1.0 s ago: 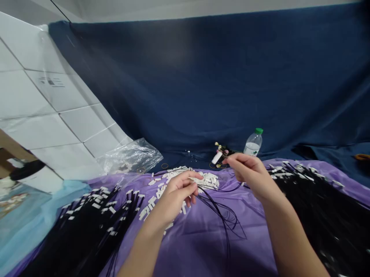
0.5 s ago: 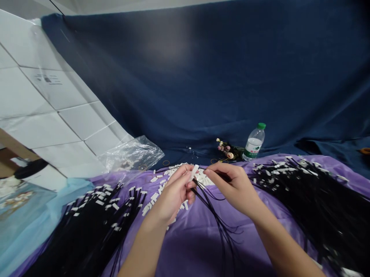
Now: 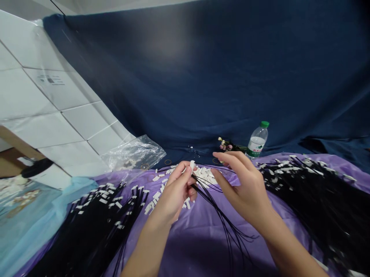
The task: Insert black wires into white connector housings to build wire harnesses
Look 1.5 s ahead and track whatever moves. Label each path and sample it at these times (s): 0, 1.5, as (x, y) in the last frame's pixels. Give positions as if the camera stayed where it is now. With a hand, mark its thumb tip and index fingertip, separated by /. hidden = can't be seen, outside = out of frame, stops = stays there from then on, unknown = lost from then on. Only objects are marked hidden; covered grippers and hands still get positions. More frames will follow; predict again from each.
right hand: (217, 170)/(213, 155) (205, 184)/(194, 184)

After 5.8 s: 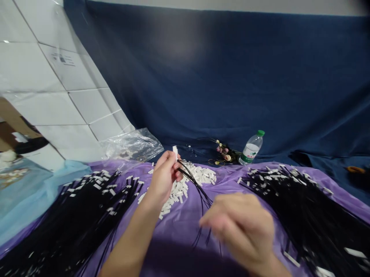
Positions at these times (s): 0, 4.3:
white connector housing: (175, 152) (190, 157)
bundle of black wires: (198, 186) (208, 203)
left hand: (180, 151)/(177, 159) (193, 159)/(189, 168)

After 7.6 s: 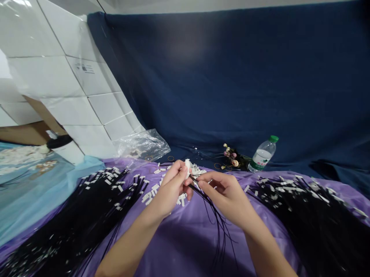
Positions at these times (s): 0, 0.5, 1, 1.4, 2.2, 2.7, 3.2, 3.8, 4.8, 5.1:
white connector housing: (187, 164) (194, 166) (193, 166) (193, 165) (197, 167) (192, 166) (193, 168) (194, 170) (199, 175) (195, 171)
bundle of black wires: (215, 209) (212, 208) (211, 211) (210, 213) (209, 215) (202, 220) (205, 219) (201, 221) (199, 224) (199, 224)
left hand: (191, 166)/(187, 174) (197, 168)/(195, 176) (195, 167)/(192, 174) (195, 167)/(192, 174) (199, 168)/(194, 176) (195, 166)/(193, 173) (197, 167)/(191, 173) (198, 169)/(193, 177) (202, 178)/(200, 187) (199, 171)/(197, 178)
right hand: (199, 183)/(193, 187) (200, 182)/(200, 190) (202, 181)/(199, 183) (199, 183)/(197, 186) (200, 183)/(200, 187) (254, 151)/(248, 154) (255, 172)/(257, 168) (214, 173)/(211, 174) (209, 179)/(207, 179) (216, 176)/(211, 170)

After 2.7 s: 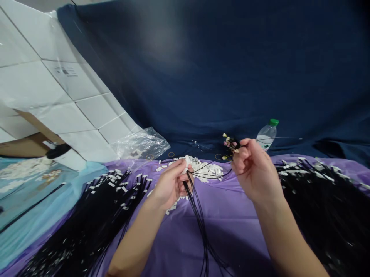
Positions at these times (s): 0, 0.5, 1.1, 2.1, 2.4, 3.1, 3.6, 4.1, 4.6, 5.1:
white connector housing: (187, 162) (188, 163) (189, 165) (194, 170) (190, 166) (182, 161) (182, 161) (189, 163) (191, 166) (192, 168)
left hand: (190, 161)/(189, 169) (192, 162)/(187, 169) (192, 164)/(189, 173) (197, 173)/(196, 181) (193, 166)/(193, 173) (188, 159)/(185, 168) (187, 159)/(186, 167) (194, 162)/(193, 170) (196, 166)/(191, 176) (195, 169)/(193, 179)
right hand: (249, 139)/(242, 143) (249, 162)/(251, 157) (209, 166)/(206, 168) (204, 173)/(202, 173) (211, 169)/(205, 163) (196, 189)/(193, 189) (197, 173)/(198, 179) (250, 137)/(244, 141) (224, 166)/(225, 170) (217, 174)/(220, 183)

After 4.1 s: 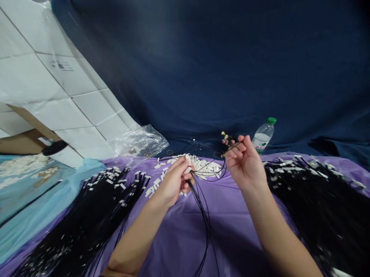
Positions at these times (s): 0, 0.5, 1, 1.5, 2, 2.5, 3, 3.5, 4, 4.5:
white connector housing: (188, 159) (189, 162) (190, 164) (190, 165) (195, 168) (195, 165) (173, 153) (174, 153) (181, 157) (178, 156)
bundle of black wires: (204, 211) (199, 211) (200, 212) (198, 214) (197, 217) (196, 219) (205, 204) (204, 199) (202, 197) (204, 196)
left hand: (192, 158)/(191, 166) (194, 162)/(190, 173) (193, 165)/(192, 175) (193, 166)/(193, 177) (198, 171)/(194, 183) (198, 168)/(195, 177) (179, 151)/(179, 158) (179, 152)/(180, 157) (186, 155)/(185, 162) (183, 154)/(182, 157)
right hand: (247, 134)/(242, 138) (222, 162)/(223, 166) (215, 170)/(218, 179) (214, 171)/(218, 179) (209, 170)/(204, 170) (204, 168)/(202, 163) (197, 179)/(192, 179) (189, 175)/(191, 179) (197, 168)/(204, 176) (205, 170)/(205, 171)

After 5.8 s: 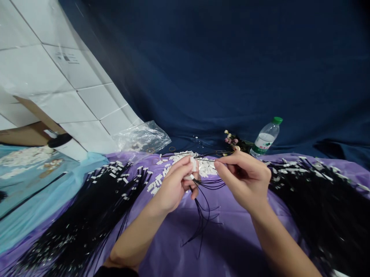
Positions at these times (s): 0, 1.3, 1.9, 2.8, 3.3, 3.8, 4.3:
white connector housing: (193, 162) (200, 165) (183, 153) (191, 157) stops
bundle of black wires: (202, 204) (202, 206) (207, 206) (202, 196) (202, 195) (203, 195) (207, 197)
left hand: (196, 165)/(196, 172) (203, 168)/(200, 178) (188, 151)/(188, 156) (195, 160)/(196, 169) stops
right hand: (218, 164)/(216, 167) (215, 169)/(211, 170) (214, 176)/(202, 177) (232, 159)/(231, 156) (217, 164)/(222, 169) (218, 167)/(221, 170) (219, 168)/(219, 172)

